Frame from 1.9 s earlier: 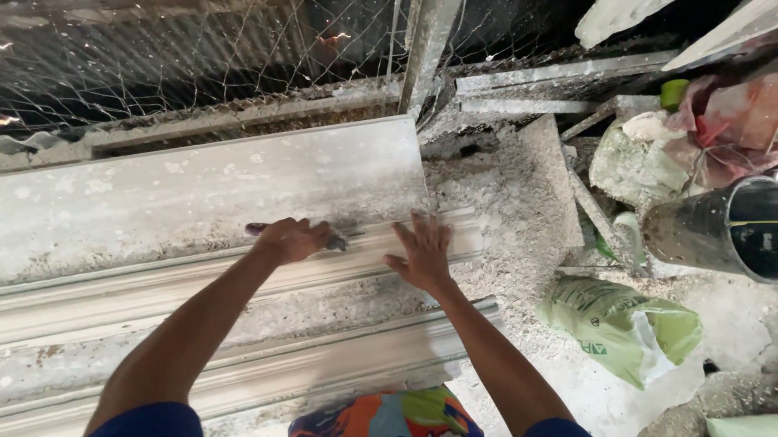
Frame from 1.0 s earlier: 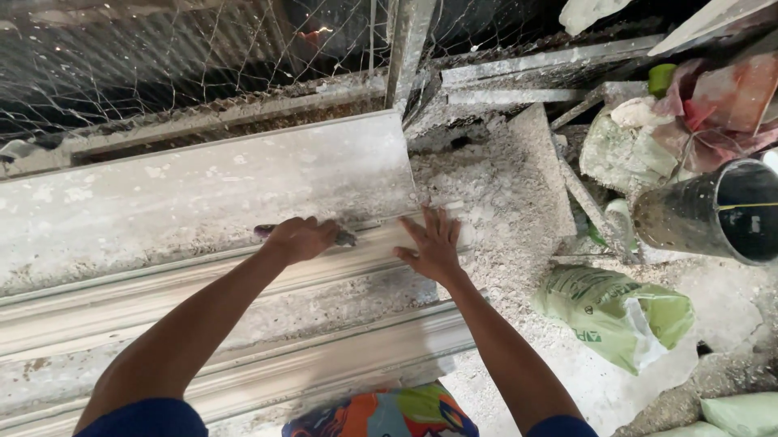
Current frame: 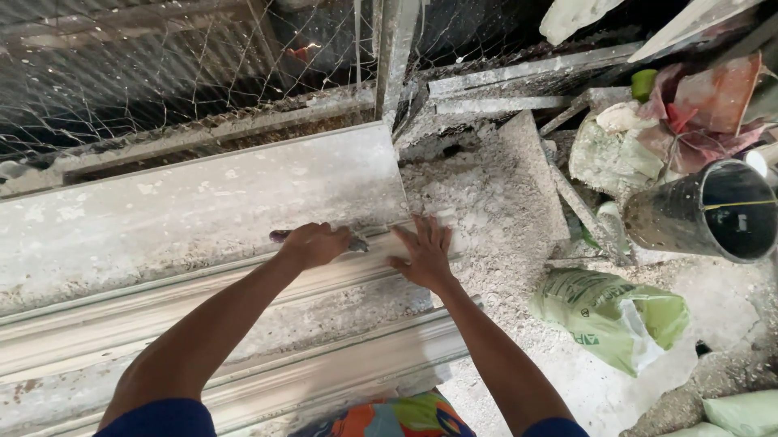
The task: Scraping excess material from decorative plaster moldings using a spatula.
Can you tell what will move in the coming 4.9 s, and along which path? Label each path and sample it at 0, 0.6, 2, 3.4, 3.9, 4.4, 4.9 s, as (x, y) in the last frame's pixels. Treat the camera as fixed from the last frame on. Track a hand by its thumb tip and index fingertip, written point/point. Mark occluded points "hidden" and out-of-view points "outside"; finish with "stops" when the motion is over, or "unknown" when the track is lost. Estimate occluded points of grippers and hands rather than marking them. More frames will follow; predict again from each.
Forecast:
metal spatula with purple handle: (322, 240) (324, 241) (348, 238) (382, 229) (384, 185) (319, 218) (244, 427)
left hand: (334, 243)/(350, 235) (339, 242)/(349, 237) (361, 231)/(365, 229) (399, 225)/(395, 234) (415, 186)/(406, 189) (323, 211)/(310, 214) outside
right hand: (387, 261)/(393, 226) (405, 257)/(409, 223) (411, 259)/(425, 222) (406, 259)/(438, 219) (406, 254)/(440, 224) (404, 244)/(440, 220) (307, 373)/(314, 355)

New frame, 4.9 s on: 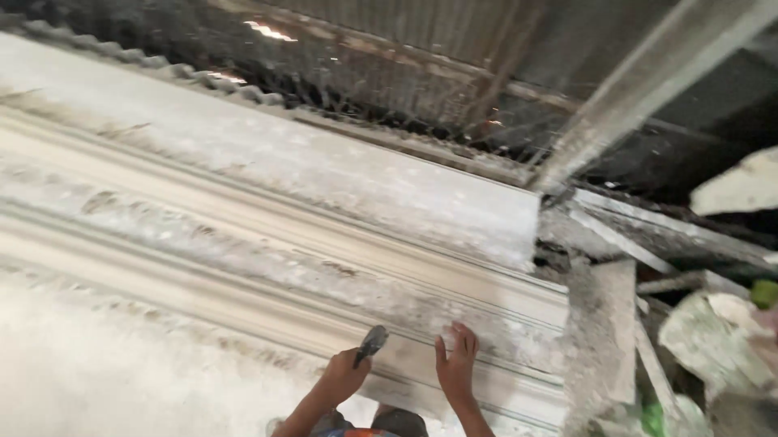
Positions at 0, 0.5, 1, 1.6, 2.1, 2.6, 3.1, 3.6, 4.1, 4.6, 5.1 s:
metal spatula with purple handle: (366, 350) (160, 429) outside outside outside outside outside outside outside outside outside
left hand: (364, 362)/(360, 371) outside outside outside outside outside outside outside outside outside outside
right hand: (436, 337)/(447, 326) (192, 402)/(198, 404) outside outside outside outside outside outside outside outside outside

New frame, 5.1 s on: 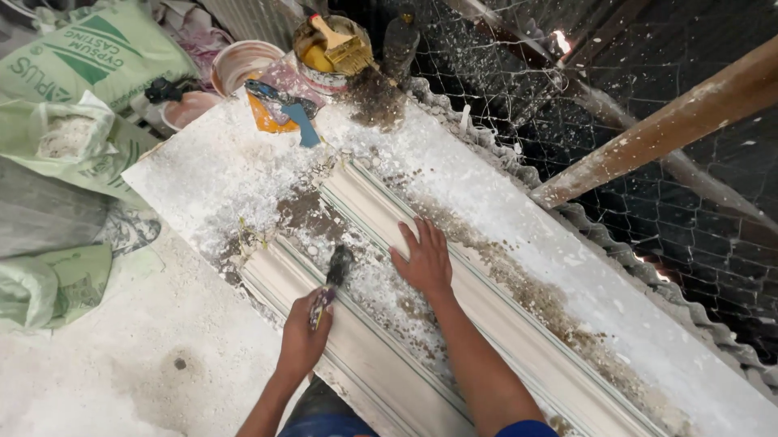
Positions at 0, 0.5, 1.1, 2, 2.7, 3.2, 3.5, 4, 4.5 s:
metal spatula with purple handle: (329, 288) (305, 204) (308, 187) (355, 236) (414, 296) (446, 325) (438, 316) (461, 337) (505, 387)
left hand: (329, 313)/(320, 290) (293, 205)/(304, 197) (296, 186)/(306, 182) (342, 238)/(351, 231) (394, 292)/(402, 282) (428, 327)/(433, 313) (424, 318)/(429, 306) (449, 344)/(450, 326) (488, 386)/(486, 369)
right hand: (391, 250)/(403, 223) (394, 260)/(404, 235) (396, 265)/(414, 241) (410, 284)/(439, 266) (447, 319)/(486, 305) (476, 346)/(521, 337) (547, 391)/(555, 368) (574, 418)/(585, 402) (548, 416)/(586, 404)

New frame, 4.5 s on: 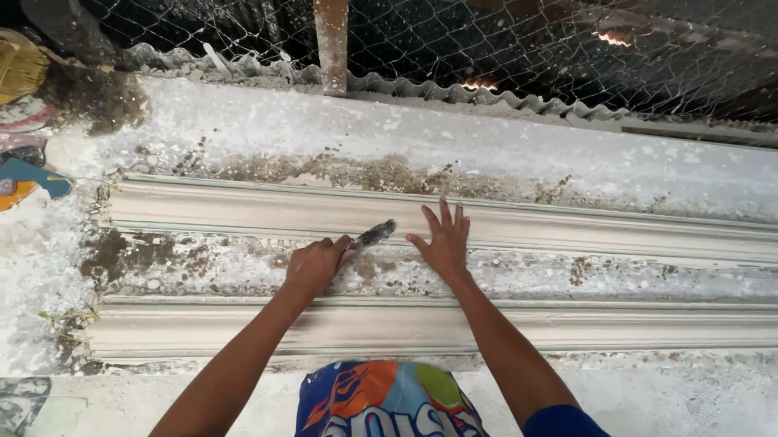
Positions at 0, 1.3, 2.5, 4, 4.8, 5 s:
metal spatula with purple handle: (361, 242) (445, 248) (463, 243) (520, 252) (509, 340) (507, 342)
left hand: (346, 251)/(343, 243) (436, 258)/(428, 244) (460, 253)/(449, 245) (514, 262)/(504, 251) (522, 356)/(507, 352) (518, 358)/(504, 352)
right hand: (406, 236)/(422, 206) (471, 242)/(504, 212) (521, 238)/(541, 203) (553, 246)/(574, 211) (517, 246)/(517, 215) (515, 249)/(517, 214)

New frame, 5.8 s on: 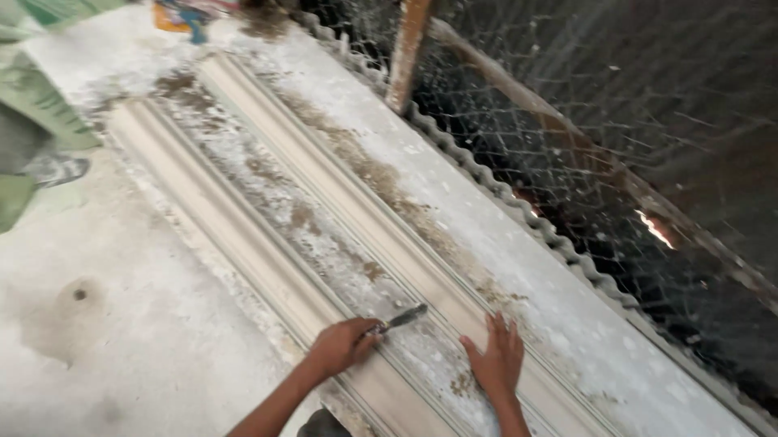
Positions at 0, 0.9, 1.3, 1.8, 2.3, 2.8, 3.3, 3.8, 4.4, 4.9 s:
metal spatula with purple handle: (388, 325) (410, 302) (418, 294) (436, 311) (465, 345) (493, 384) outside outside outside outside
left hand: (376, 337)/(378, 325) (400, 306)/(402, 296) (407, 295)/(412, 288) (424, 312)/(431, 306) (453, 349)/(454, 341) (476, 383)/(480, 374) outside outside outside outside
right hand: (462, 338)/(489, 315) (469, 353)/(501, 331) (505, 389)/(546, 373) (524, 408)/(568, 396) (523, 411)/(566, 400) (526, 418)/(567, 404) outside outside outside outside

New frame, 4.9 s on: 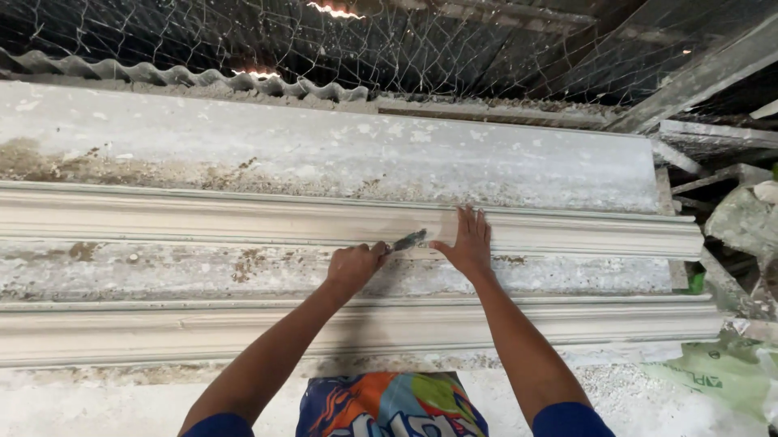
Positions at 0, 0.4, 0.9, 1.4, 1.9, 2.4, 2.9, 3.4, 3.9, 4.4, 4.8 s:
metal spatula with purple handle: (391, 248) (395, 245) (393, 250) (384, 247) (434, 249) (433, 253) (444, 248) (471, 254) (506, 256) (526, 261) (530, 260)
left hand: (377, 259)/(375, 250) (380, 256)/(378, 246) (384, 260)/(379, 250) (382, 260)/(379, 249) (423, 261)/(417, 251) (423, 259)/(419, 250) (438, 259)/(432, 251) (468, 262)/(462, 255) (499, 267)/(493, 258) (519, 269)/(511, 261) (521, 270)/(513, 262)
right hand: (430, 245)/(460, 208) (466, 244)/(491, 205) (476, 245)/(496, 210) (476, 245)/(494, 209) (476, 245)/(495, 209) (484, 245)/(500, 209) (514, 245)/(537, 211) (549, 251)/(571, 217) (568, 253)/(589, 222) (579, 258)/(599, 226) (598, 258)/(619, 225)

